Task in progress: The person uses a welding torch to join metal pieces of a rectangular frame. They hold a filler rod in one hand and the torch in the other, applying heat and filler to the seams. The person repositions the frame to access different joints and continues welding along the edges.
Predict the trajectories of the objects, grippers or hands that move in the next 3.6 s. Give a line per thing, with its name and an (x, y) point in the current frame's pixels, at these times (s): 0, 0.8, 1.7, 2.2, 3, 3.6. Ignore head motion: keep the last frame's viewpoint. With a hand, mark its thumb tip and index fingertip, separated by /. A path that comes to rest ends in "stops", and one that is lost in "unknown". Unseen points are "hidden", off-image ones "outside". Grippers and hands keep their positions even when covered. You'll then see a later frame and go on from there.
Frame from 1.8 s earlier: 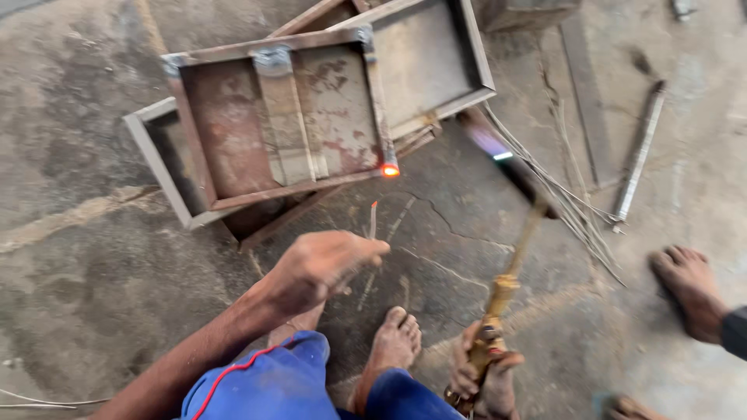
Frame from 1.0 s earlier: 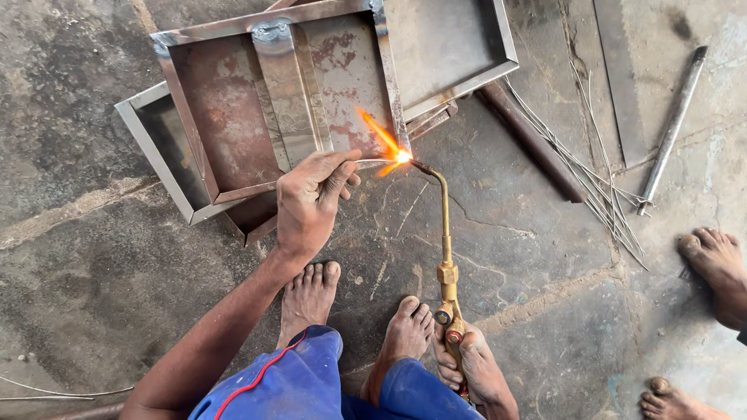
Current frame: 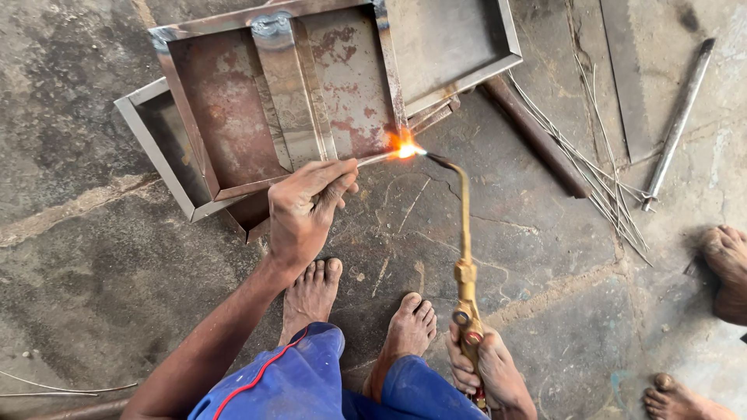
brass welding torch: (466, 273) (510, 265) (577, 260) (579, 273) (584, 276) (577, 278)
short filler rod stub: (368, 161) (356, 165) (417, 226) stops
left hand: (351, 180)/(354, 160) (326, 185)/(328, 171) (533, 304)/(591, 295) (544, 315)/(601, 324) (551, 321)/(603, 327) (548, 320)/(593, 323)
right hand: (476, 329)/(455, 340) (554, 328)/(522, 350) (542, 329)/(580, 311) (551, 331)/(573, 324) (556, 339)/(582, 330) (544, 339)/(584, 323)

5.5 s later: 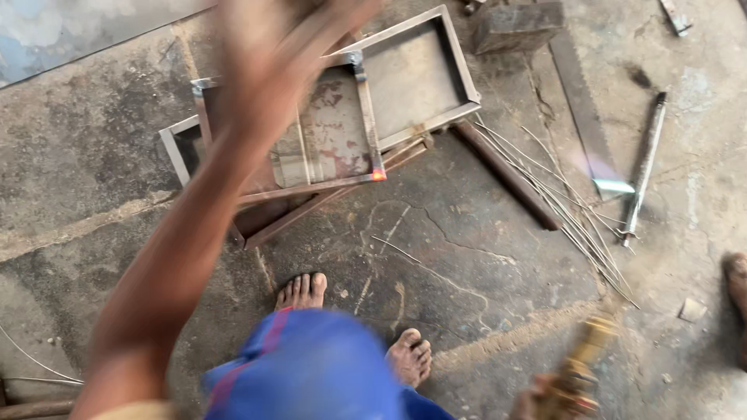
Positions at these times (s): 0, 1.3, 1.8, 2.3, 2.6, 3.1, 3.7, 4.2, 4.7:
brass welding torch: (596, 333) (461, 302) (449, 298) (447, 296) (444, 295) (444, 295) (467, 300) (484, 280) (478, 275)
long thin filler rod: hidden (210, 200) (212, 207) (215, 212) (213, 213) (215, 215) (195, 221) (178, 229) (171, 220)
right hand: (561, 389)/(519, 374) (478, 357)/(456, 382) (471, 353)/(447, 377) (468, 352)/(446, 375) (470, 349)/(443, 373) (470, 350)/(444, 373) (479, 356)/(466, 384) (518, 349)/(505, 379) (512, 341)/(507, 379)

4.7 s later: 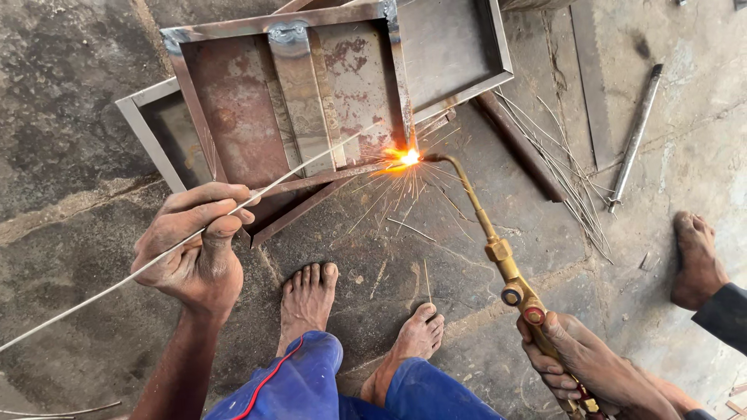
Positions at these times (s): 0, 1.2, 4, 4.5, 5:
brass welding torch: (498, 251) (499, 250) hidden (584, 229) (583, 232)
long thin filler rod: (193, 237) (169, 250) hidden (470, 189) (470, 189)
left hand: (230, 225)/(220, 202) (247, 210)/(248, 195) (542, 253)/(580, 248) (564, 292)/(607, 281) (558, 290)/(602, 284)

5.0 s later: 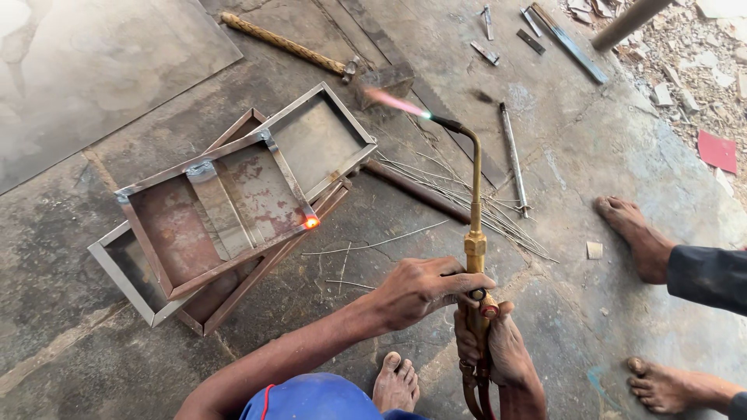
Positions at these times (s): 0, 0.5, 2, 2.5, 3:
left hand: (468, 304)/(493, 283) (465, 297)/(494, 282) (460, 295)/(490, 282) (458, 293)/(488, 287) (455, 287)/(487, 284)

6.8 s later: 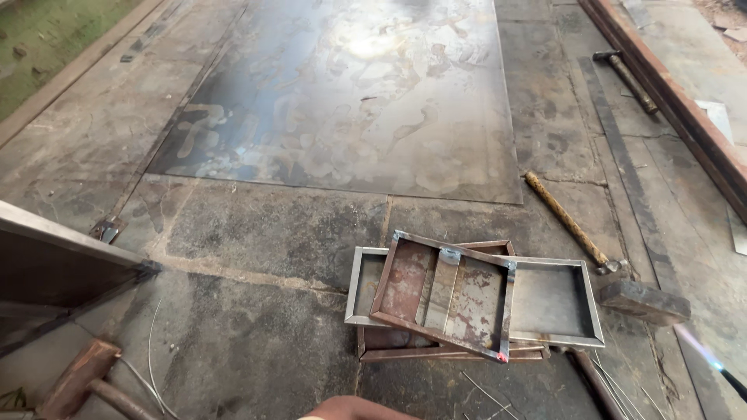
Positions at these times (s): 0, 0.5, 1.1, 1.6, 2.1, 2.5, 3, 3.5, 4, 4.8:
long thin filler rod: outside outside outside outside outside outside (516, 415) (474, 361) (429, 302) (416, 291)

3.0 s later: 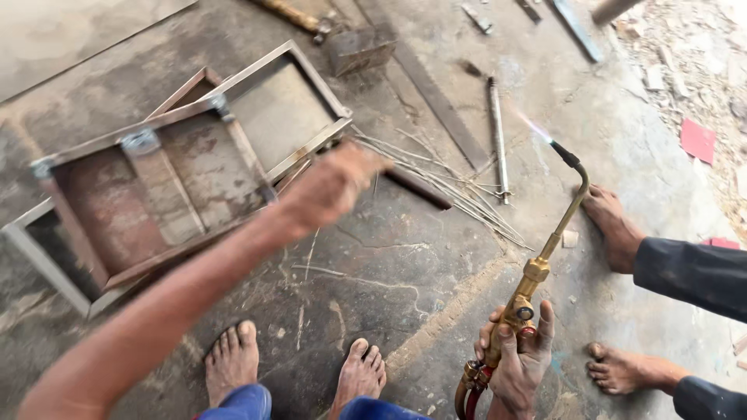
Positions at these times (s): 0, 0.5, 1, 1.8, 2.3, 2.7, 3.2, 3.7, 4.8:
brass welding torch: (536, 271) (482, 257) (390, 308) (364, 311) (361, 312) stops
long thin filler rod: (310, 235) (228, 236) (93, 236) (50, 243) (62, 242) (68, 242) (68, 238) (73, 238) (75, 246)
left hand: (359, 174)/(383, 166) outside (164, 232)/(165, 224) (152, 232)/(148, 224) (160, 231)/(156, 222) (165, 230)/(159, 222) (163, 229)/(157, 221) (165, 230)/(159, 221) (172, 233)/(166, 224)
right hand: (506, 330)/(544, 302) (464, 317)/(498, 282) (395, 367)/(403, 327) (374, 369)/(379, 332) (371, 370)/(373, 338) stops

